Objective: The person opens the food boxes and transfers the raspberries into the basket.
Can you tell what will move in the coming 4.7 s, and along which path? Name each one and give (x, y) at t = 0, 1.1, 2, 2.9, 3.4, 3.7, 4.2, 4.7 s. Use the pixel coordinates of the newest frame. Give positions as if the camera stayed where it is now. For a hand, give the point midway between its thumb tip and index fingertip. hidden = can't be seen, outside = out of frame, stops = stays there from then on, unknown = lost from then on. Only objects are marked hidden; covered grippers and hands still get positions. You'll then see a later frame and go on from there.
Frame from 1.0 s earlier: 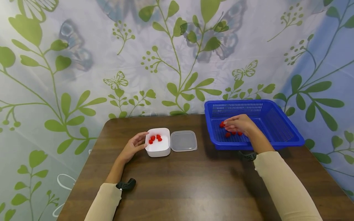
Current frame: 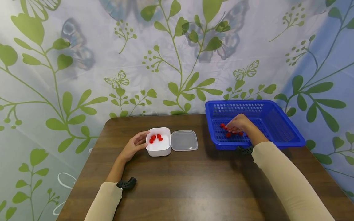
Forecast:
right hand: (229, 127) (230, 121) (218, 116) (191, 124) (178, 129) (174, 130) (166, 132) (161, 136)

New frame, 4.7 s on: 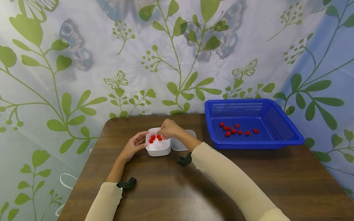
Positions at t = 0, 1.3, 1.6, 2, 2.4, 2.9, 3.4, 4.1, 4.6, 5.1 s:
red raspberry: (160, 139) (160, 139) (160, 139) hidden hidden hidden (156, 136) (157, 131) (161, 125) (167, 124)
right hand: (161, 136) (161, 134) (162, 137) (159, 137) (159, 136) (160, 139) (159, 139) (160, 132) (164, 127) (169, 124)

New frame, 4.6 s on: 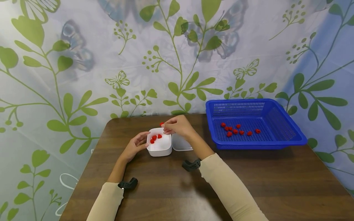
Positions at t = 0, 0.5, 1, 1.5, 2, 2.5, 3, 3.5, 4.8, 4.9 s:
red raspberry: (162, 125) (168, 123) (175, 123) (181, 122) (188, 120) (198, 116) (207, 115) (217, 115) (228, 121) (227, 121)
right hand: (165, 126) (170, 124) (176, 124) (183, 124) (190, 122) (200, 119) (209, 117) (220, 116) (231, 122) (231, 122)

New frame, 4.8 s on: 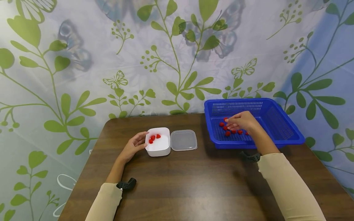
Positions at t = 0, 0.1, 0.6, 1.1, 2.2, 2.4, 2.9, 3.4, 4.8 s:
red raspberry: (226, 120) (226, 121) (225, 123) (224, 127) (219, 133) stops
right hand: (229, 121) (229, 122) (228, 125) (228, 129) (228, 129) (228, 128) (226, 123) (220, 119) (183, 129)

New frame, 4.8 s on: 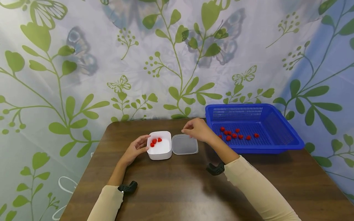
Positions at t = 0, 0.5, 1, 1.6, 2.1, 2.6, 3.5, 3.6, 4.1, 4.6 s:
right hand: (185, 132) (173, 137) (165, 139) (160, 138) (159, 139) (157, 140) (157, 142) stops

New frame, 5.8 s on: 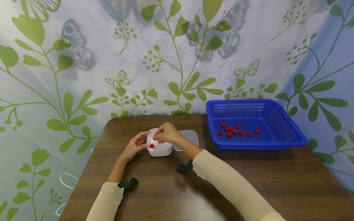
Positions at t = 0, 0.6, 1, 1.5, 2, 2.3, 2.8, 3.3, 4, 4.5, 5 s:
red raspberry: (155, 138) (163, 135) (168, 133) (178, 130) (190, 126) (199, 125) (214, 123) (225, 123) (237, 127) (238, 130) (240, 133)
right hand: (157, 138) (164, 135) (170, 133) (179, 129) (192, 125) (201, 124) (216, 122) (229, 123) (241, 127) (241, 130) (243, 133)

